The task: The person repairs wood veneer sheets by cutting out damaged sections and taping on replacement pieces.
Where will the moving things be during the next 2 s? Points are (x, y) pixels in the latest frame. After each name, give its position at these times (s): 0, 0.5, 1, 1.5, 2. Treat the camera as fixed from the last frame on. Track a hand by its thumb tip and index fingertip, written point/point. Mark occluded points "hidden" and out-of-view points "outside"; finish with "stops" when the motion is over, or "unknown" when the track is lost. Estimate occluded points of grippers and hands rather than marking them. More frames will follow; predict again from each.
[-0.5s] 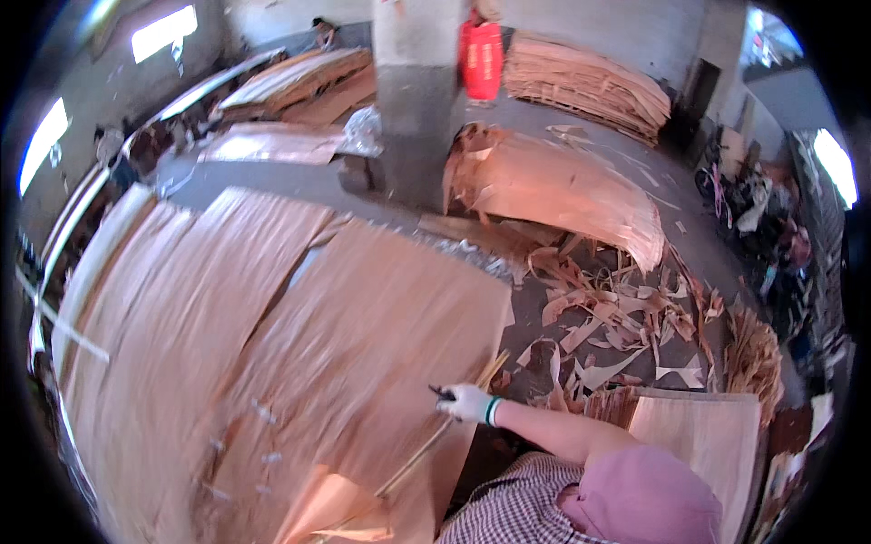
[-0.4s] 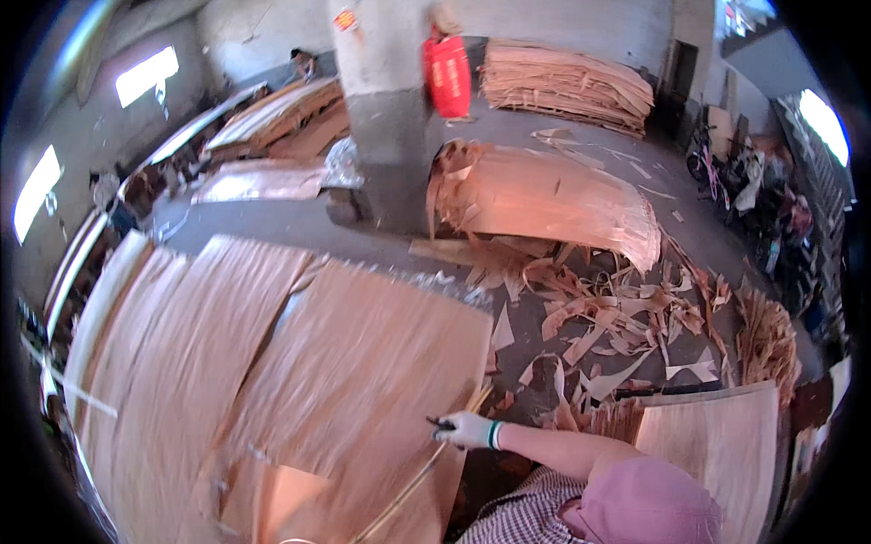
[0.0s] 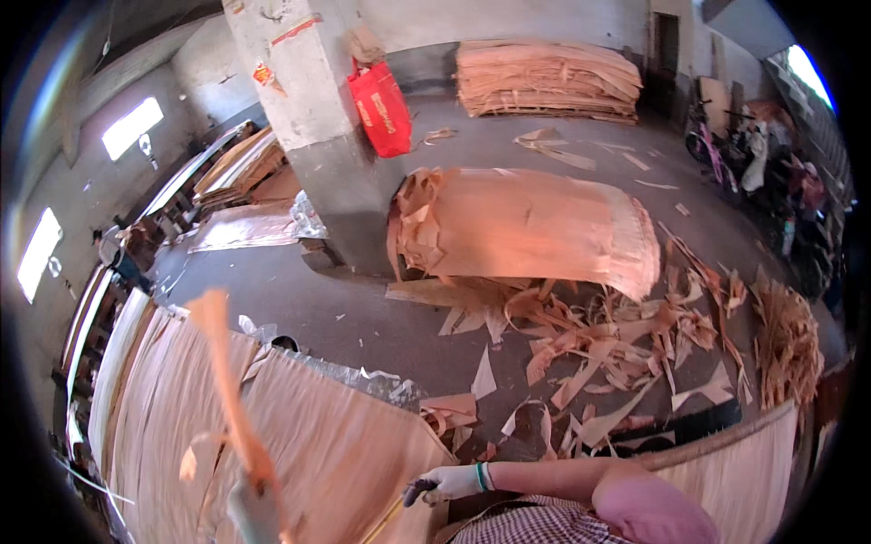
orange veneer offcut strip: (237, 415) (499, 295) (471, 219) hidden hidden
small black knife: (418, 488) (470, 332) (533, 200) (471, 225) (345, 334)
long thin wooden stick: (380, 526) outside outside outside (288, 532)
left hand: (268, 484)/(257, 478) (457, 266)/(440, 230) (363, 381)/(342, 381) (412, 519)/(413, 537) (344, 373)/(340, 376)
right hand: (421, 500)/(406, 500) (461, 318)/(450, 311) (529, 194)/(527, 191) (465, 219)/(462, 223) (338, 330)/(346, 341)

